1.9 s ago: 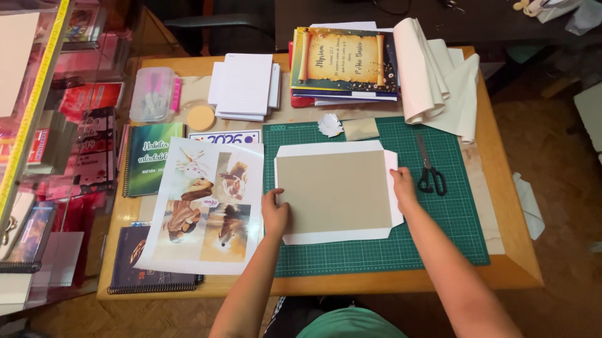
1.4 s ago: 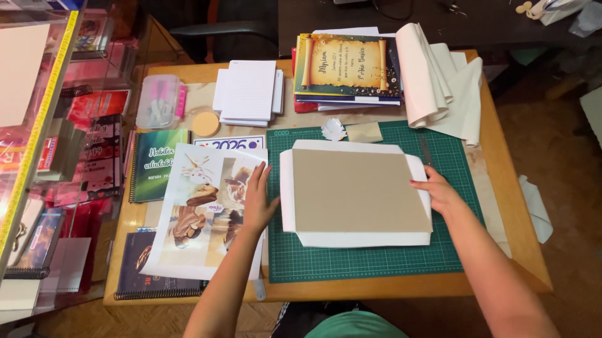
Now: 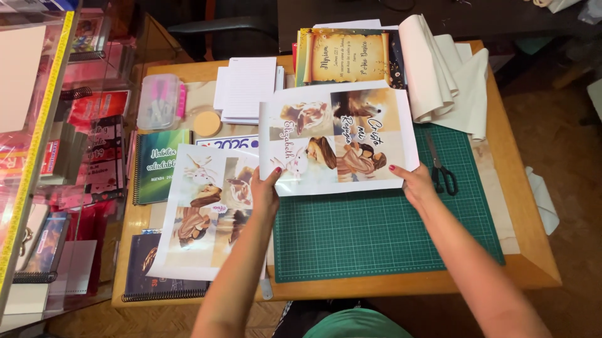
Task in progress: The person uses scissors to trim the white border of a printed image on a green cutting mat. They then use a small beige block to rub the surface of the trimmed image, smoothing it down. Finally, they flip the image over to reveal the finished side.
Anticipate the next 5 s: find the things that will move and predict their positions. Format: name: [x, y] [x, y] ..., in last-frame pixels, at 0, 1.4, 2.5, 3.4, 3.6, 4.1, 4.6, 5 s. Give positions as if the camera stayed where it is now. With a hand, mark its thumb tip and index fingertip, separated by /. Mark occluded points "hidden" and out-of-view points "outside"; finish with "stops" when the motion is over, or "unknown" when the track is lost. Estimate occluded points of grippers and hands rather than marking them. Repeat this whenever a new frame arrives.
cardboard panel with printed cover sheet: [337, 139] [345, 134] [348, 213] [353, 210] [352, 189] [351, 152] [358, 192] [352, 145]
left hand: [283, 169]/[271, 162] [281, 174]/[276, 171] [285, 193]/[290, 187] [289, 189]/[296, 187] [291, 180]/[292, 180] [298, 181]/[291, 170] [296, 169]/[290, 170] [299, 173]/[287, 163]
right hand: [387, 168]/[396, 153] [400, 173]/[409, 161] [407, 178]/[397, 173] [402, 179]/[393, 177] [397, 176]/[396, 173] [396, 171]/[407, 151] [400, 173]/[399, 167] [400, 162]/[409, 144]

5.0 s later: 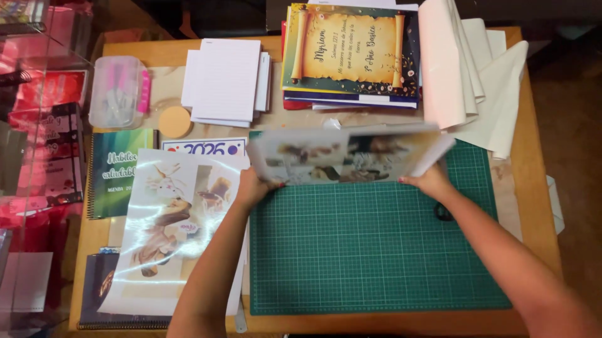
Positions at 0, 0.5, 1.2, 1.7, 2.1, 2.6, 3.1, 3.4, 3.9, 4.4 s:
cardboard panel with printed cover sheet: [346, 156] [349, 230] [342, 225] [342, 226] [341, 224] [342, 225] [340, 224] [341, 228] stops
small beige block: [366, 139] [366, 139] [367, 144] [315, 170] [297, 175] [312, 173] [340, 171] [354, 185] [323, 175] [309, 191]
left hand: [282, 187]/[269, 173] [279, 197]/[284, 192] [350, 208]/[343, 170] [353, 215]/[356, 202] [358, 224]/[352, 203] [361, 225]/[355, 203] [360, 223]/[353, 201] [359, 221]/[353, 200] [358, 219]/[348, 217] [356, 223]/[349, 224]
right hand: [402, 179]/[413, 157] [413, 189]/[400, 185] [367, 151]/[365, 136] [317, 174]/[316, 171] [302, 175]/[299, 176] [315, 175]/[314, 174] [348, 174]/[343, 174] [364, 187]/[356, 188] [317, 171]/[316, 171] [312, 197]/[301, 188]

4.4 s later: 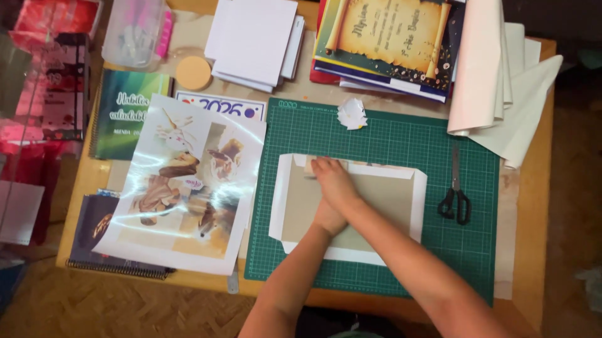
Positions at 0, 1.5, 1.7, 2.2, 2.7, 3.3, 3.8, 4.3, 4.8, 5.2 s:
small beige block: [322, 167] [349, 162] [336, 158] [378, 173] [361, 177] [387, 171] [373, 179] [315, 165] [399, 164] [320, 156]
right hand: [321, 175]/[312, 164] [362, 170]/[341, 174] [345, 166]/[326, 169] [387, 179]/[366, 179] [363, 183]/[354, 176] [390, 180]/[384, 167] [377, 190]/[369, 176] [319, 171]/[314, 165] [400, 174]/[402, 169] [324, 166]/[325, 161]

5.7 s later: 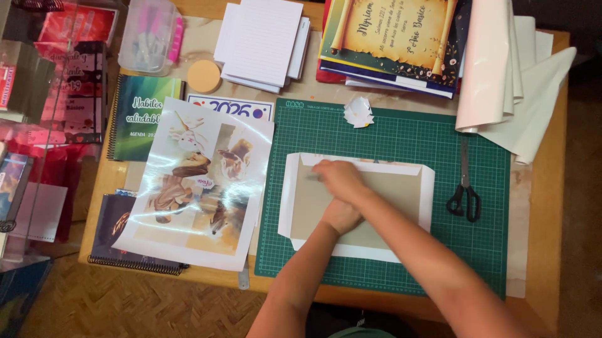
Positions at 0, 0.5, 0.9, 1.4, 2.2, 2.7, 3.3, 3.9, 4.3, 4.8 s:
cardboard panel with printed cover sheet: [357, 207] [355, 207] [358, 206] [414, 173] [356, 122] [352, 202] [365, 184] [368, 178] [374, 148] [356, 196]
small beige block: [320, 172] [403, 134] stops
left hand: [371, 212]/[363, 211] [369, 209]/[361, 210] [370, 208]/[361, 210] [365, 249]/[371, 194] [286, 151]/[282, 150] [289, 165]/[292, 161] [297, 163]/[300, 168] [300, 167]/[299, 164] [305, 161]/[292, 139] [291, 159]/[298, 158]
right hand: [320, 174]/[316, 175] [364, 160]/[363, 152] [348, 164]/[351, 162] [454, 127]/[451, 101] [420, 154]/[420, 142] [425, 184]/[411, 172] [421, 182]/[415, 178] [420, 178]/[418, 174] [421, 170]/[438, 152] [429, 169]/[418, 165]

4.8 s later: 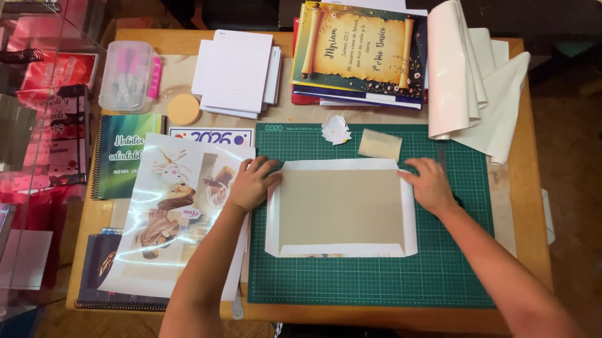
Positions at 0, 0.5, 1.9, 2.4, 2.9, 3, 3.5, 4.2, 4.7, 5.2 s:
small beige block: [380, 145] [371, 149] [299, 163] [338, 159] [325, 159] [357, 157] [325, 161] [338, 162] [343, 184] [325, 184]
left hand: [273, 178]/[280, 176] [347, 200]/[347, 158] [341, 200]/[346, 193] [342, 200]/[347, 190] [340, 198]/[344, 189] [339, 197]/[344, 188] [342, 199]/[348, 190] [359, 233]/[348, 189] [359, 232]/[346, 193] [358, 231]/[347, 197]
right hand: [409, 174]/[398, 172] [371, 154]/[368, 139] [298, 164]/[300, 163] [336, 165]/[339, 162] [325, 162]/[328, 160] [358, 159]/[359, 159] [327, 163]/[327, 160] [341, 166]/[340, 164] [349, 188]/[345, 189] [332, 188]/[325, 186]

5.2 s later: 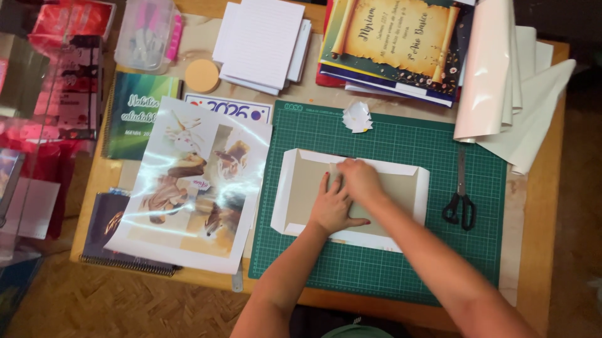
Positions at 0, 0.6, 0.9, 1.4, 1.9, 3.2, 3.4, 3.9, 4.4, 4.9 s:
small beige block: [340, 170] [321, 144] [310, 154] [307, 150] [313, 149] [367, 170] [348, 151] [346, 160] [346, 154] [339, 156]
right hand: [346, 175]/[339, 172] [329, 146]/[324, 148] [317, 157]/[318, 159] [308, 152]/[302, 150] [315, 157]/[301, 157] [367, 178]/[362, 175] [352, 152]/[346, 151] [350, 160]/[344, 163] [354, 152]/[350, 157] [339, 155]/[343, 161]

